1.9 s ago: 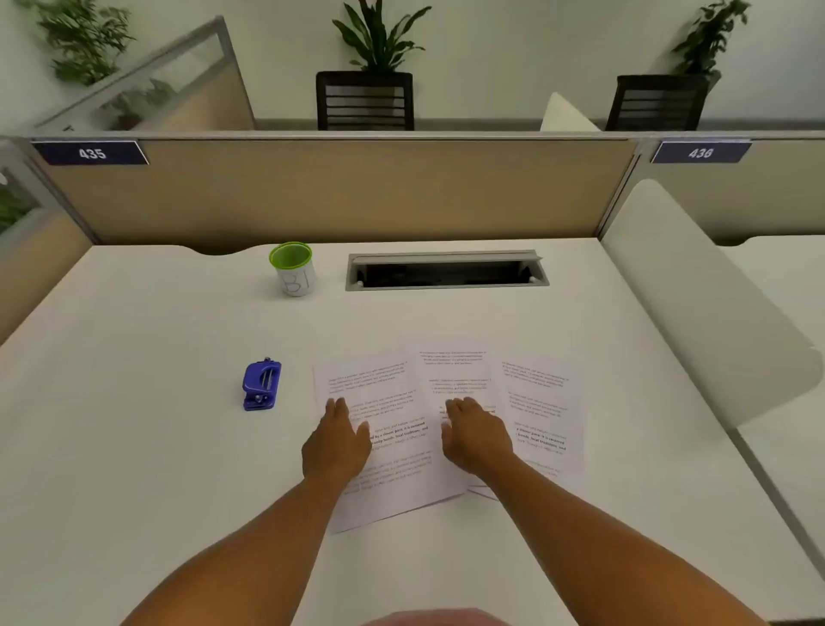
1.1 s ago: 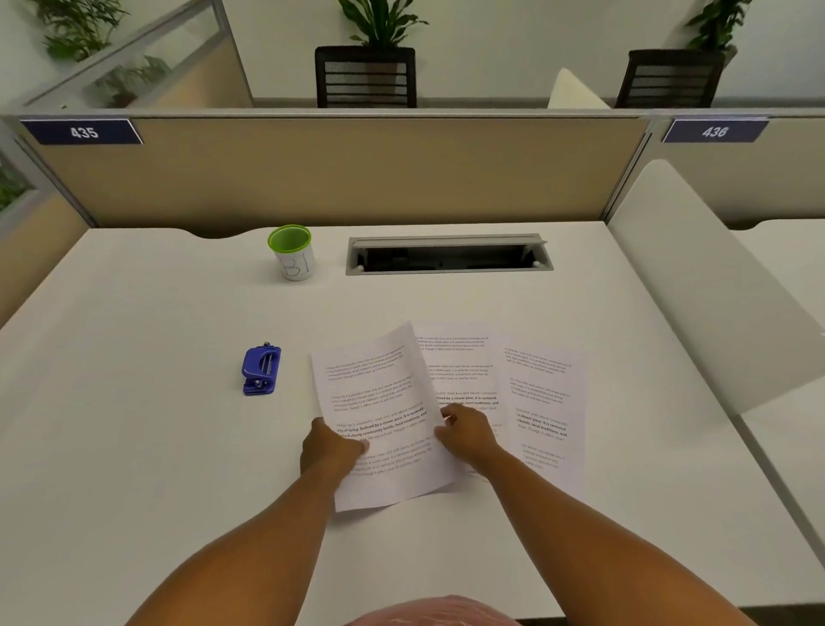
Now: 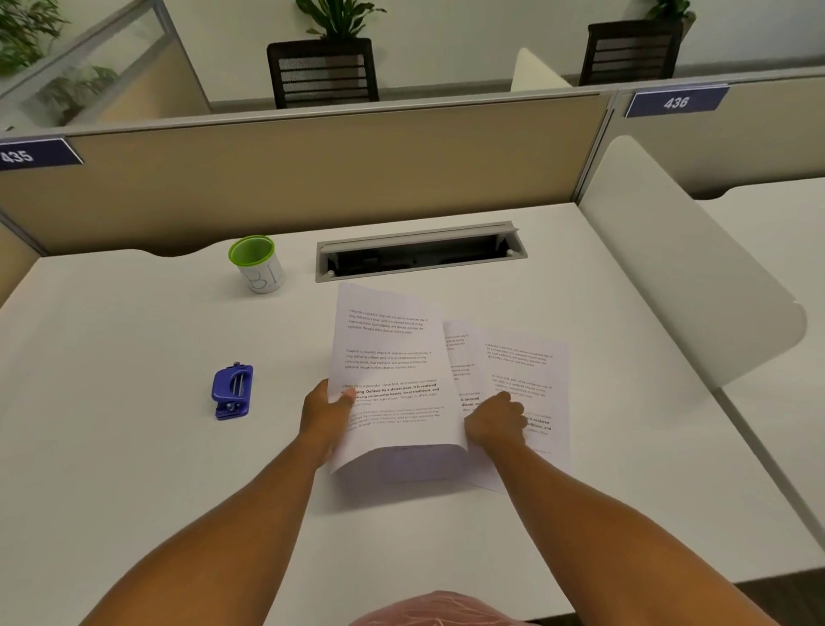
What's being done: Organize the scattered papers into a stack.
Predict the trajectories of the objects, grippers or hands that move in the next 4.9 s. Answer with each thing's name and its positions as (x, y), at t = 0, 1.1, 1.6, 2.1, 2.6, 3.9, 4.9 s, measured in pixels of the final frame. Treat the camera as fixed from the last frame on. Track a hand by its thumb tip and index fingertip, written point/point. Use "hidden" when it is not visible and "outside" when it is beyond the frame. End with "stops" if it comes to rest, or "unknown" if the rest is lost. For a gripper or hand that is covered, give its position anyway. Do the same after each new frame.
printed paper sheet: (393, 374) (399, 363) (402, 366) (410, 371) (415, 373) (382, 373) hidden
printed paper sheet: (465, 383) (467, 358) (474, 416) hidden hidden hidden hidden
printed paper sheet: (522, 398) (522, 398) (522, 398) (522, 398) (522, 398) (464, 326) (429, 364)
left hand: (351, 387)/(346, 380) (361, 371)/(360, 371) (365, 364)/(349, 362) (373, 374)/(371, 365) (381, 373)/(379, 364) (357, 370)/(355, 360) (398, 355)/(396, 348)
right hand: (476, 421)/(499, 407) (461, 376)/(462, 371) (449, 382)/(447, 372) (477, 371)/(470, 374) (515, 414)/(556, 419) (498, 341)/(503, 335) (474, 344)/(490, 337)

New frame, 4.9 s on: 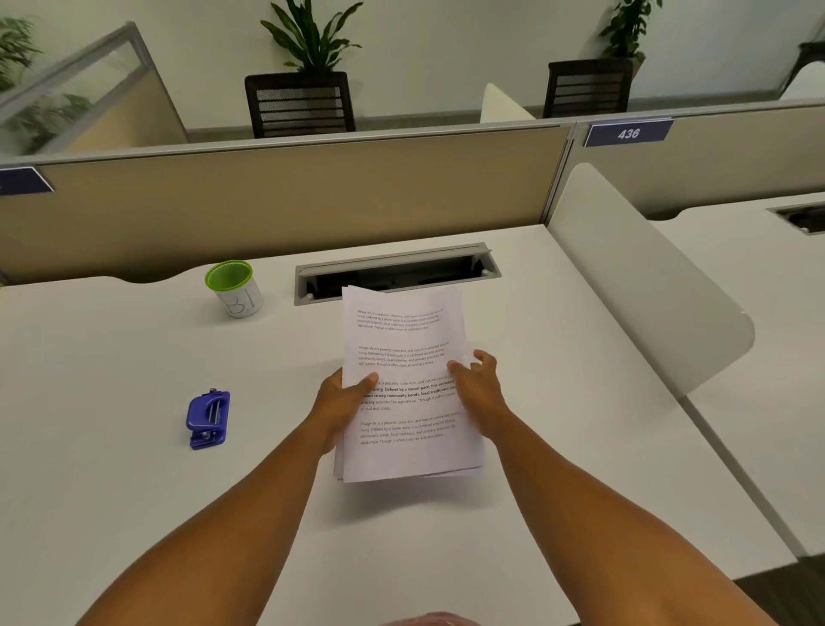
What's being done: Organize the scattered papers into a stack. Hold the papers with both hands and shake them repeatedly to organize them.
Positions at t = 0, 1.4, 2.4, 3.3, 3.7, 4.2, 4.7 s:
printed paper sheet: (409, 383) (401, 346) (434, 306) (404, 342) (403, 363) (403, 367) (405, 361)
left hand: (378, 375)/(376, 369) (373, 349)/(366, 340) (372, 342)/(359, 330) (341, 343)/(331, 334) (352, 370)/(340, 356) (351, 380)/(337, 363) (340, 351)/(331, 342)
right hand: (452, 362)/(467, 355) (449, 346)/(450, 338) (463, 344)/(472, 325) (473, 361)/(484, 348) (468, 380)/(475, 360) (468, 379)/(476, 358) (476, 353)/(480, 345)

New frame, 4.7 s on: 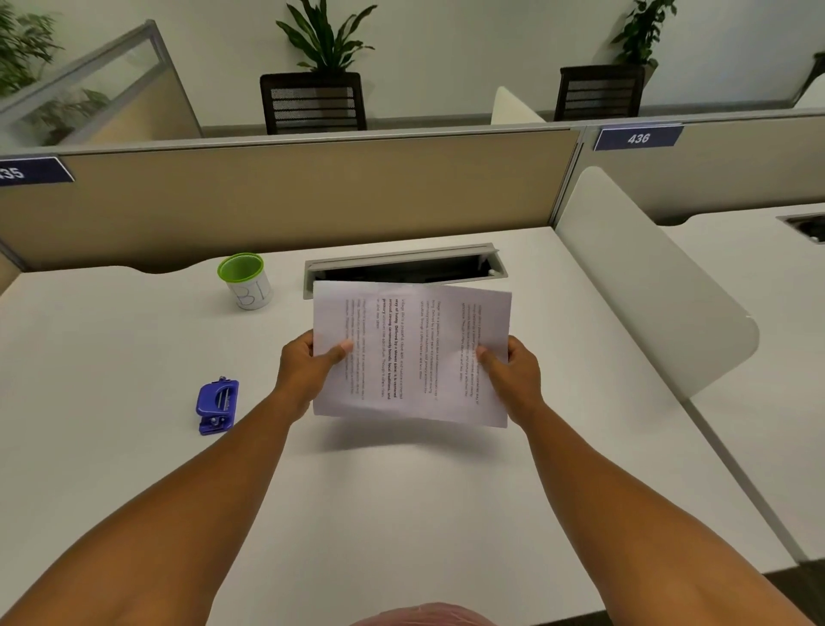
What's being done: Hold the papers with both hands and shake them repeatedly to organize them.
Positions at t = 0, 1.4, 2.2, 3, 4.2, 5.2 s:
printed paper sheet: (411, 352) (406, 300) (408, 331) (414, 339) (457, 278) (402, 328)
left hand: (348, 342)/(340, 333) (385, 320)/(372, 306) (380, 340)/(371, 321) (370, 347)/(367, 331) (367, 325)/(357, 310) (326, 328)/(324, 319)
right hand: (481, 348)/(485, 341) (453, 360)/(463, 337) (457, 360)/(463, 349) (455, 353)/(457, 336) (477, 318)/(487, 297) (486, 347)/(495, 338)

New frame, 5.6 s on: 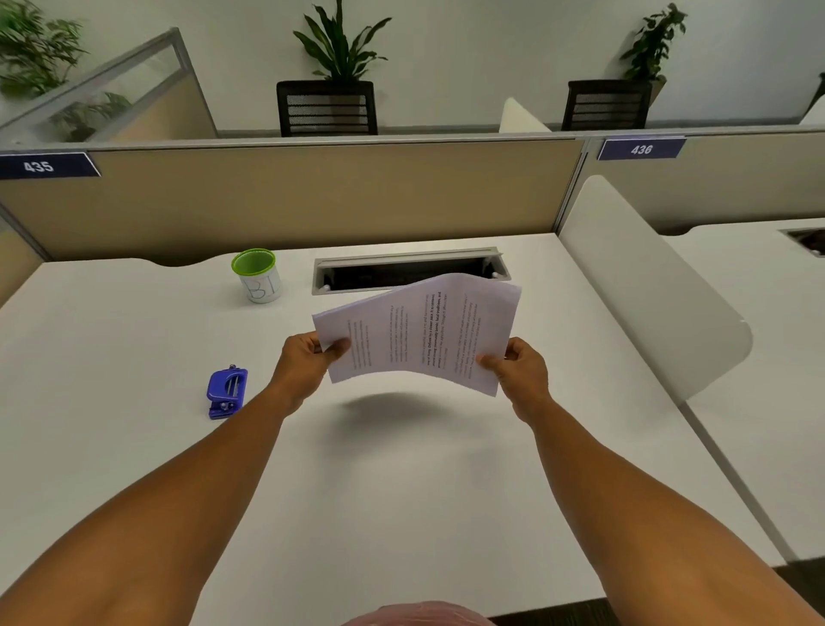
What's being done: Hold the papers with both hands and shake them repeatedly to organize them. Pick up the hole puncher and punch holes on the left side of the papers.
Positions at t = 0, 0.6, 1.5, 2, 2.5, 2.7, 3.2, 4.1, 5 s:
printed paper sheet: (418, 329) (418, 360) (416, 351) (431, 319) (434, 295) (432, 286) (410, 279) (410, 326) (422, 358)
left hand: (346, 338)/(344, 333) (355, 353)/(348, 345) (348, 345)/(345, 333) (337, 316)/(330, 307) (368, 307)/(357, 299) (391, 309)/(381, 297) (385, 306)/(379, 295) (374, 324)/(373, 317) (364, 341)/(364, 338)
right hand: (481, 359)/(491, 353) (484, 372)/(489, 355) (489, 354)/(492, 348) (503, 338)/(505, 334) (499, 334)/(505, 329) (493, 335)/(498, 325) (481, 345)/(496, 331) (462, 347)/(466, 344) (467, 356)/(466, 347)

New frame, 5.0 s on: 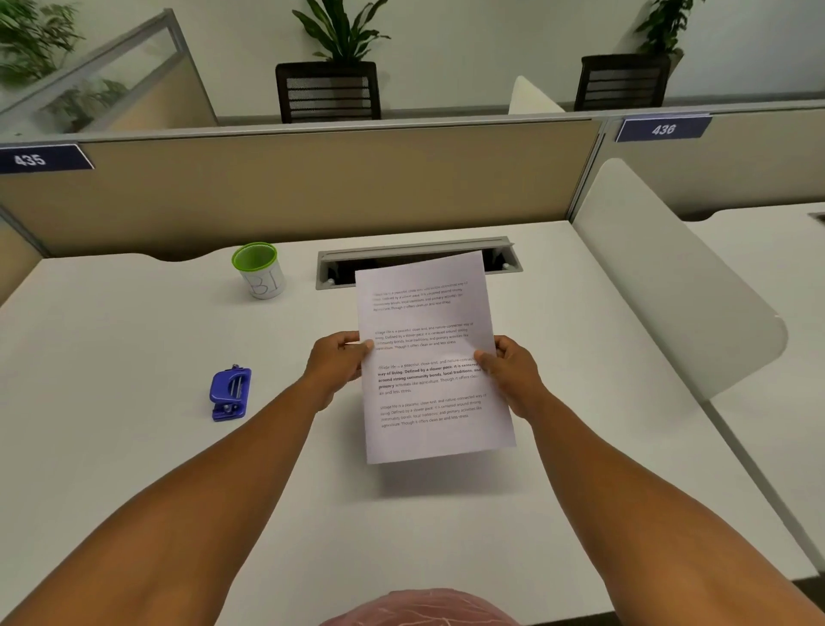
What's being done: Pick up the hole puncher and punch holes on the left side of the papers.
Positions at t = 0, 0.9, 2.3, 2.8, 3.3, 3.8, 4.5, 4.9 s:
printed paper sheet: (431, 358) (421, 372) (412, 369) (411, 372) (411, 377) (404, 378) (409, 392) (411, 394)
blue hole puncher: (229, 392) (232, 384) (335, 369) (341, 367) (339, 368) (342, 371) (347, 383) (347, 384)
left hand: (370, 341)/(369, 338) (220, 377)/(207, 388) (326, 364)/(324, 378) (331, 364)/(331, 379) (331, 362)/(329, 378) (336, 365)/(334, 380) (340, 377)/(338, 397) (339, 377)/(337, 392)
right hand: (478, 355)/(476, 346) (462, 369)/(460, 363) (454, 367)/(449, 360) (454, 368)/(450, 362) (454, 370)/(449, 364) (447, 373)/(443, 367) (451, 384)/(446, 379) (453, 383)/(449, 380)

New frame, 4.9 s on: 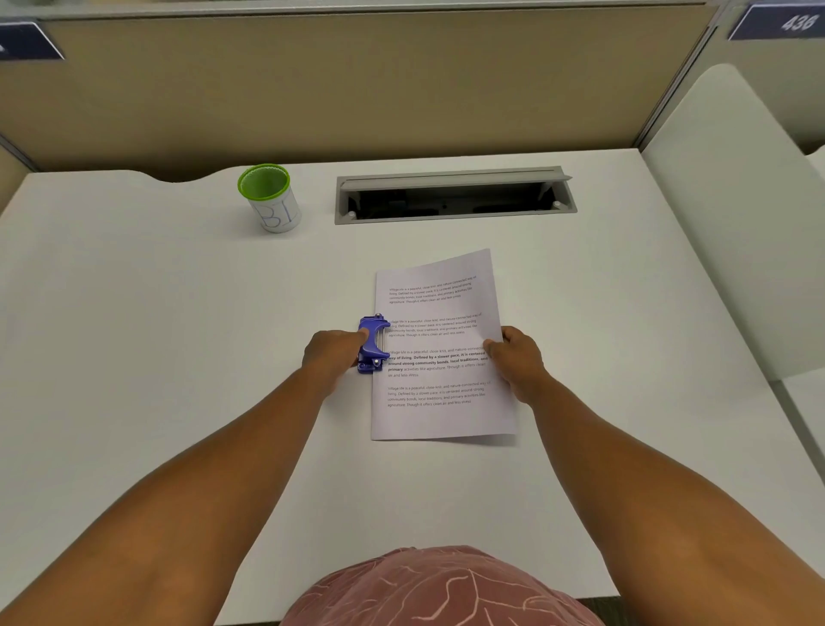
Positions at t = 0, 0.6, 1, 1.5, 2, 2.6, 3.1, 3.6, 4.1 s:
left hand: (363, 331)/(360, 347) (362, 330)/(359, 343) (363, 332)/(359, 341) (372, 329)/(363, 337) (373, 333)/(357, 327) (372, 339)/(347, 327) (375, 340)/(352, 326) (374, 339)/(359, 331) (384, 339)/(358, 343)
right hand: (490, 344)/(484, 339) (487, 335)/(483, 330) (501, 337)/(496, 324) (461, 330)/(475, 310) (438, 344)/(447, 319) stops

